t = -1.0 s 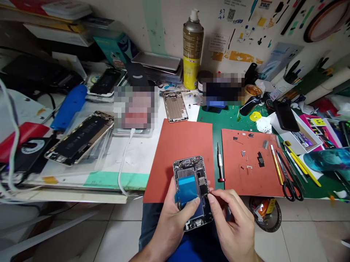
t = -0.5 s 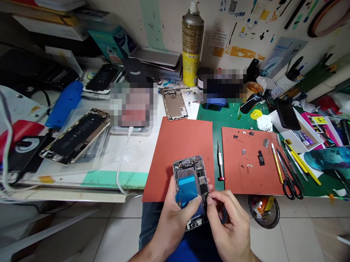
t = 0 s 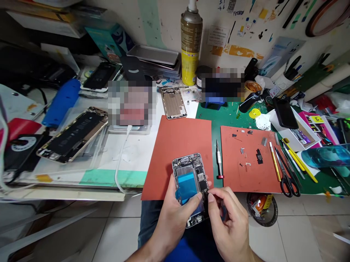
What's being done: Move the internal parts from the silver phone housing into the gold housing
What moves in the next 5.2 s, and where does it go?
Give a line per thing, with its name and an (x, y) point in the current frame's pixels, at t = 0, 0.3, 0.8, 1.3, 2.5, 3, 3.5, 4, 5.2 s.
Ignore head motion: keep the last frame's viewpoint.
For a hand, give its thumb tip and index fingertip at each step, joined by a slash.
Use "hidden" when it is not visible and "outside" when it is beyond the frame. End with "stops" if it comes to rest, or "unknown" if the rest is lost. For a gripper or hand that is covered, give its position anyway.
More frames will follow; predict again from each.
silver phone housing: (191, 190) (190, 189) (191, 189) (192, 189) (193, 188) (193, 188) (193, 188) (184, 187) (178, 166)
phone logic board: (202, 180) (202, 178) (202, 179) (203, 179) (205, 180) (205, 180) (209, 179) (231, 164) (222, 137)
blue adhesive film: (188, 188) (187, 188) (188, 189) (188, 188) (188, 190) (188, 190) (188, 190) (178, 185) (174, 165)
left hand: (203, 189)/(190, 170) (201, 190)/(191, 172) (201, 191)/(191, 170) (202, 189)/(192, 169) (205, 188)/(196, 171) (204, 188)/(196, 169) (202, 188)/(194, 170) (199, 183)/(181, 165) (169, 151)/(175, 149)
right hand: (212, 199)/(207, 197) (210, 200)/(207, 198) (211, 204)/(204, 197) (215, 210)/(202, 199) (203, 191)/(205, 188) (204, 190)/(208, 186) (207, 189)/(211, 186) (238, 176)/(235, 173) (227, 141)/(225, 147)

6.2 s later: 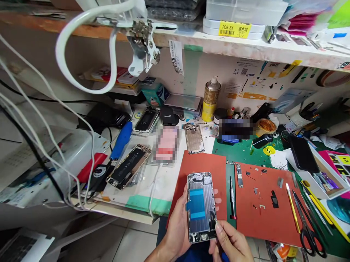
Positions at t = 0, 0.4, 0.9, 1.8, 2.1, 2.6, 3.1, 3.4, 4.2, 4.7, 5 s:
silver phone housing: (201, 207) (201, 217) (202, 228) (202, 236) (203, 235) (203, 235) (203, 234) (203, 233) (203, 230) (207, 229) (207, 230)
blue adhesive film: (197, 204) (196, 214) (197, 226) (196, 231) (197, 230) (197, 230) (198, 230) (198, 228) (197, 226) (205, 236) (204, 234)
left hand: (189, 186)/(205, 183) (189, 197)/(211, 198) (190, 208)/(213, 208) (188, 211)/(220, 216) (191, 213)/(219, 214) (191, 212)/(219, 216) (188, 210)/(219, 215) (189, 209)/(220, 218) (189, 207)/(216, 209) (189, 219)/(209, 205) (189, 222)/(208, 203)

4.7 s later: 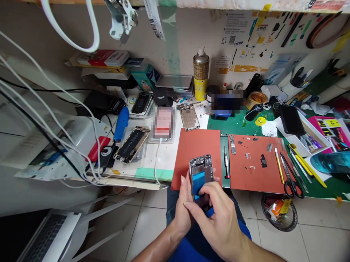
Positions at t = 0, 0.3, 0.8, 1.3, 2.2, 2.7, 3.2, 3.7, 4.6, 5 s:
blue adhesive film: (199, 184) (198, 183) (198, 183) (198, 186) (201, 189) (200, 189) (197, 190) (196, 191) (195, 189) (193, 192)
left hand: (185, 174)/(204, 167) (185, 175)/(202, 166) (185, 175)/(202, 169) (181, 173)/(202, 166) (183, 182)/(201, 171) (182, 183)/(199, 169) (183, 181)/(196, 168) (184, 177)/(198, 170) (188, 177)/(201, 169) unknown
right hand: (194, 201)/(198, 200) (202, 192)/(196, 198) (203, 190)/(198, 196) (209, 184)/(202, 179) (211, 177)/(206, 179) (210, 176)/(205, 179) (210, 181)/(202, 184) (205, 179)/(199, 180) (207, 185)/(199, 188) (208, 188)/(199, 190)

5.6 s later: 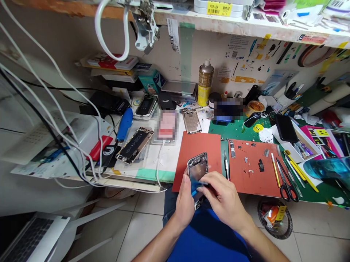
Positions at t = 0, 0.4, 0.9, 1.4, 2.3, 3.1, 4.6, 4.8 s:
silver phone housing: (198, 180) (197, 180) (197, 180) (189, 176) (196, 167) stops
blue adhesive film: (196, 189) (198, 195) (200, 199) (201, 205) (212, 178) (205, 186) hidden hidden
black phone battery: (145, 105) (145, 105) (145, 105) (145, 105) (145, 105) (145, 105) (138, 99) (168, 139)
left hand: (184, 174)/(197, 167) (186, 175)/(202, 168) (186, 179)/(203, 170) (179, 175)/(195, 166) (205, 178)/(203, 181) (198, 188)/(194, 191) (147, 90)/(143, 89) (173, 125)/(169, 127)
right hand: (205, 186)/(198, 184) (212, 191)/(201, 196) (214, 195)/(201, 201) (207, 206)/(200, 212) (208, 179)/(214, 183) (211, 185)/(210, 190) unknown

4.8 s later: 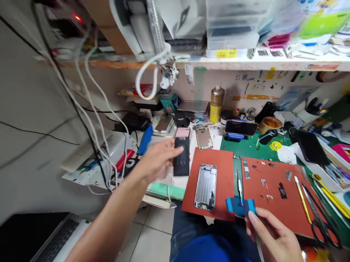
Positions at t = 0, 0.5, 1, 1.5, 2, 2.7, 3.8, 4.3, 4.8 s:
blue adhesive film: hidden (258, 208) (262, 247) (249, 215) (269, 212) (242, 218) stops
black phone battery: (182, 156) (223, 213) (247, 241) (239, 217) (237, 215) (241, 218) (243, 215) stops
left hand: (187, 144)/(183, 144) (231, 212)/(220, 185) (249, 220)/(249, 236) (245, 214)/(238, 218) (241, 209)/(238, 204) (236, 204)/(233, 187) (245, 206)/(236, 189) stops

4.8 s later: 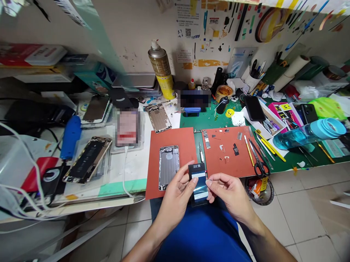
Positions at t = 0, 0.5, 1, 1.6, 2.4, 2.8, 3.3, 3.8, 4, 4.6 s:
blue adhesive film: (200, 185) (200, 186) (200, 185) (197, 178) (198, 181) (197, 182) (201, 183) (205, 184) (204, 183) (203, 179)
black phone battery: (198, 184) (199, 184) (198, 184) (196, 180) (197, 182) (197, 183) (197, 193) (198, 182) stops
left hand: (199, 176)/(195, 162) (200, 176)/(194, 160) (199, 178)/(203, 174) (204, 182)/(200, 169) (198, 175)/(198, 168) (185, 168)/(180, 155) (195, 194)/(193, 200) (197, 188)/(192, 196) (197, 189)/(194, 197) (195, 186)/(195, 192)
right hand: (207, 180)/(205, 184) (207, 180)/(206, 183) (207, 179)/(205, 181) (209, 181)/(205, 182) (206, 184)/(202, 188) (201, 183)/(203, 191) (211, 185)/(207, 178) (206, 178)/(198, 182) (205, 178)/(200, 180) (203, 182)/(199, 184)

